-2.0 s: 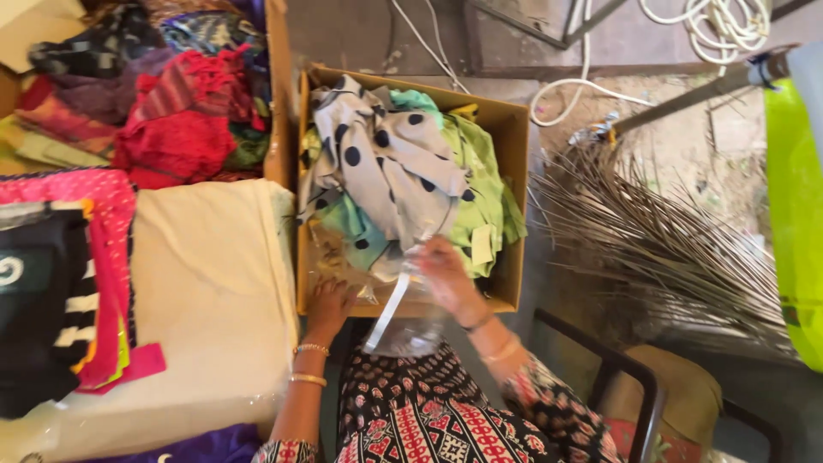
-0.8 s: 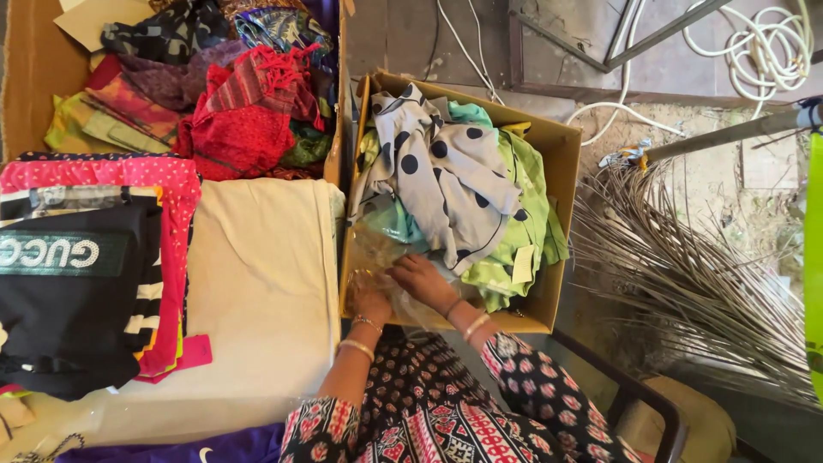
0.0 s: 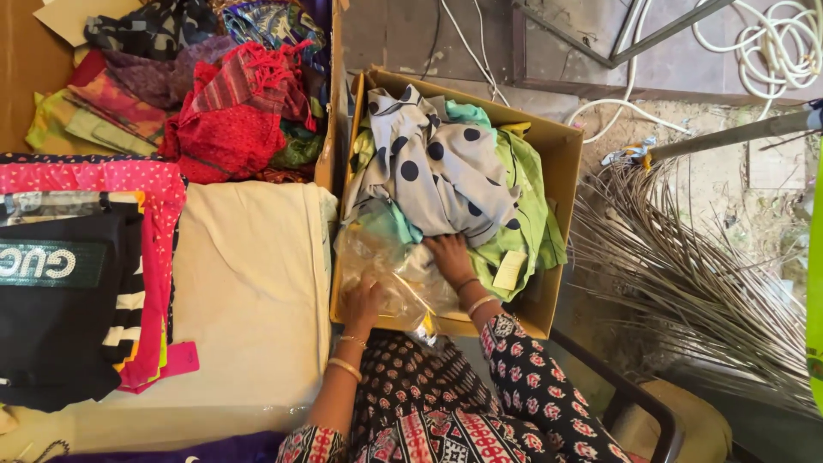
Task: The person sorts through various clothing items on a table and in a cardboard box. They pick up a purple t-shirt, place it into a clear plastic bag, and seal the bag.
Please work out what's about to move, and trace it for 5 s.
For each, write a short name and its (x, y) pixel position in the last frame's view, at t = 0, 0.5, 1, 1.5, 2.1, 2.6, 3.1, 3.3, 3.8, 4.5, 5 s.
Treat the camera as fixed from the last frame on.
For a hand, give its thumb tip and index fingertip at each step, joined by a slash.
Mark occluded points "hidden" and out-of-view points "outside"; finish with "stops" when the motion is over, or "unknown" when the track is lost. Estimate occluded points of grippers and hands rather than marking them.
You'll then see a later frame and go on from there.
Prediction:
bundle of polka-dot, teal and green clothes: (444, 180) (453, 173) (444, 206) (462, 212) (443, 215) stops
purple t-shirt: (206, 454) (206, 454) (206, 454) (206, 454) (206, 454) (234, 462) outside outside (240, 453) (300, 334) (319, 338)
left hand: (378, 287)/(376, 279) (410, 303)/(396, 280) (414, 291)/(400, 270) (367, 377)/(367, 364) outside outside outside outside outside outside outside
right hand: (434, 250)/(423, 237) (497, 237)/(484, 210) (452, 303)/(431, 280) (447, 298)/(427, 281) (289, 386)/(273, 374) (245, 420)/(239, 393) (222, 432)/(198, 395) (212, 444)/(216, 415) (216, 460)/(199, 419) (302, 335)/(286, 322) (325, 337)/(307, 326)

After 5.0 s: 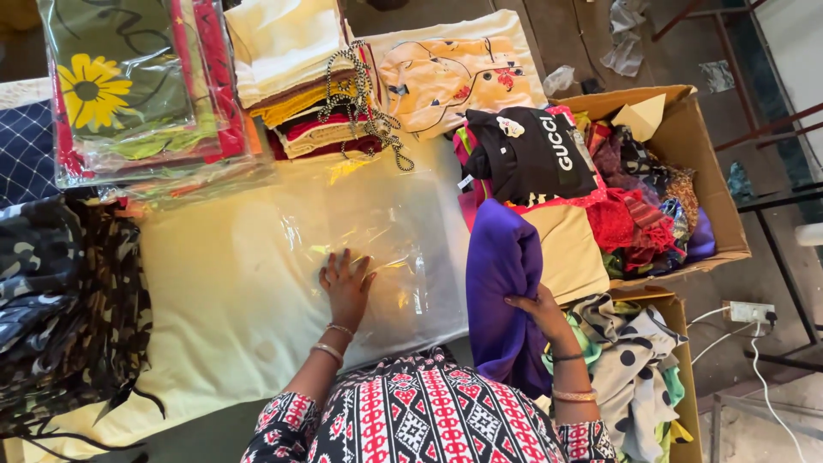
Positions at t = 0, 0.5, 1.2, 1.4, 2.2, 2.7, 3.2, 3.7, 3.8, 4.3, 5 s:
purple t-shirt: (504, 296) (493, 293) (464, 290) (468, 287) (472, 287) (482, 286) (465, 293) (474, 290) (473, 291) (476, 289) (467, 285)
flat clear plastic bag: (379, 257) (379, 257) (371, 254) (355, 258) (379, 245) (377, 251) (377, 250) (377, 254) (376, 255) (377, 253) (365, 255)
left hand: (378, 277)/(370, 257) (380, 322)/(385, 288) (333, 269)/(328, 270) (296, 268)/(278, 238) (371, 253)/(370, 234) (387, 278)/(414, 260) (382, 272)/(385, 257) (354, 269)/(361, 254) (355, 267)/(362, 252) (365, 261)/(361, 263) (322, 256)/(333, 248)
right hand: (510, 301)/(509, 285) (493, 298)/(492, 276) (459, 293)/(462, 268) (464, 295)/(468, 271) (470, 295)/(473, 272) (483, 299)/(488, 276) (460, 304)/(460, 276) (472, 296)/(477, 273) (473, 296)/(476, 272) (475, 294)/(477, 271) (464, 290)/(469, 266)

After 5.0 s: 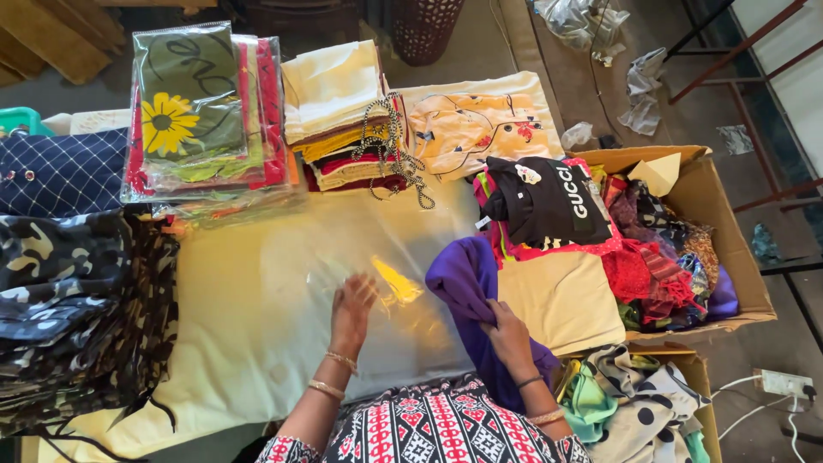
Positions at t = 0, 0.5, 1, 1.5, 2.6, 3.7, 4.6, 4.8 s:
purple t-shirt: (484, 319) (480, 321) (481, 319) (484, 315) (494, 324) (464, 354) (454, 357) (442, 346)
flat clear plastic bag: (386, 286) (388, 286) (391, 274) (397, 273) (391, 279) (368, 259) (361, 258) (361, 256)
left hand: (346, 284)/(356, 277) (325, 269)/(304, 255) (367, 249)/(348, 223) (361, 255)/(348, 238) (345, 308)/(331, 279) (397, 312)/(392, 301) (393, 302)/(392, 294) (392, 304)/(394, 290)
right hand: (481, 324)/(486, 300) (477, 321)/(481, 299) (479, 320)/(483, 297) (480, 318)/(485, 296) (492, 330)/(498, 308) (478, 374)/(471, 348) (468, 381)/(458, 358) (456, 366)/(446, 346)

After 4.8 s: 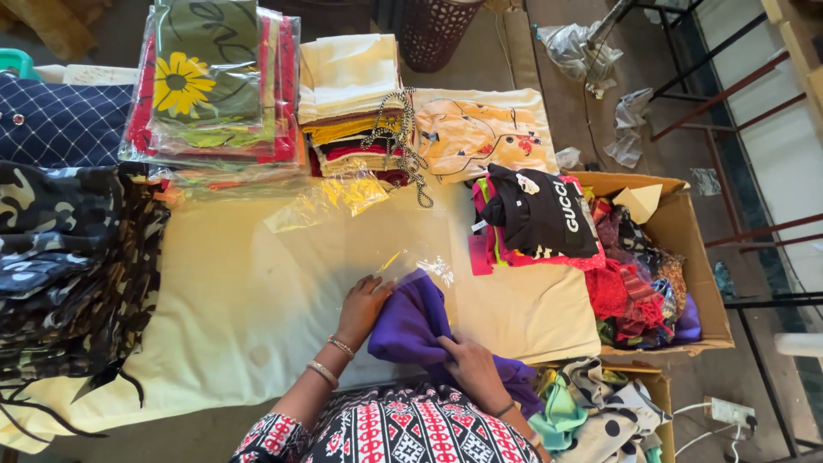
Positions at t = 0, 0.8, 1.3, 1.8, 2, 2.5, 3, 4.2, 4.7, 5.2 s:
purple t-shirt: (435, 341) (440, 318) (434, 319) (414, 309) (411, 313) (403, 318) (394, 312) (399, 315) stops
flat clear plastic bag: (360, 244) (350, 241) (351, 247) (320, 245) (321, 234) (328, 245) (341, 237) (368, 236) (384, 232) (386, 232)
left hand: (388, 295)/(391, 282) (366, 302)/(379, 275) (392, 305)/(407, 275) (397, 313)/(406, 296) (362, 311)/(371, 288) (388, 265)/(393, 244) (404, 286)/(413, 269) (357, 303)/(346, 300) (361, 298)/(353, 294) (353, 317)/(361, 308)
right hand: (447, 362)/(439, 341) (440, 329)/(440, 306) (428, 328)/(425, 301) (403, 318)/(406, 292) (424, 314)/(443, 273) (423, 314)/(430, 285) (422, 300)/(420, 278) (431, 293)/(433, 279) (438, 292)/(455, 281) (446, 291)/(443, 281)

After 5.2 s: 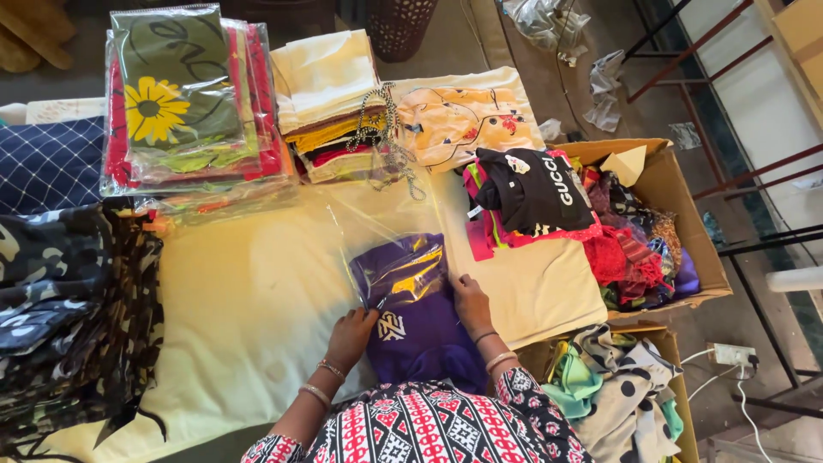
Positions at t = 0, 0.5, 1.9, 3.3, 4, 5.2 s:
purple t-shirt: (417, 315) (424, 317) (419, 311) (432, 326) (429, 325) (416, 307)
flat clear plastic bag: (388, 238) (395, 238) (395, 231) (427, 248) (422, 249) (393, 229)
left hand: (368, 326)/(374, 317) (373, 318)/(378, 302) (402, 312)/(410, 290) (387, 309)/(383, 304) (384, 324)/(374, 309) (456, 275)/(458, 267)
right hand: (456, 288)/(452, 279) (466, 334)/(463, 328) (449, 269)/(453, 268) (473, 310)/(477, 306) (420, 341)/(422, 313) (400, 301)/(399, 273)

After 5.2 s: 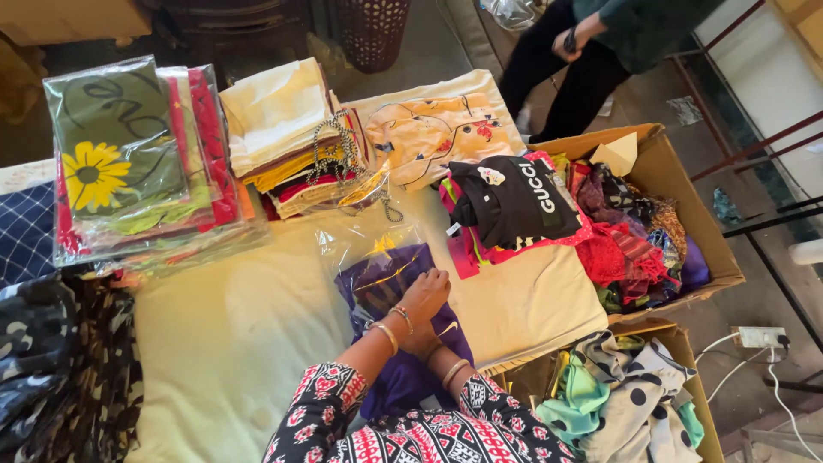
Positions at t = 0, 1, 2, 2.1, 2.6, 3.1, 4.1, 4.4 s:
purple t-shirt: (403, 328) (404, 332) (401, 331) (402, 331) (402, 324) (411, 321) (418, 321) (419, 320)
flat clear plastic bag: (370, 251) (387, 253) (388, 262) (389, 262) (389, 252) (393, 247) (408, 247) (412, 248)
left hand: (439, 292)/(441, 282) (405, 311)/(407, 289) (362, 351)/(364, 329) (368, 349)/(368, 328) (358, 333)/(360, 319) (364, 327)/(359, 322) (366, 312)/(364, 304) (368, 327)/(367, 323)
right hand: (385, 323)/(382, 295) (374, 319)/(371, 284) (365, 315)/(367, 280) (367, 314)/(366, 281) (359, 307)/(362, 269) (453, 295)/(467, 276) (458, 301)/(463, 295) (466, 308)/(469, 303)

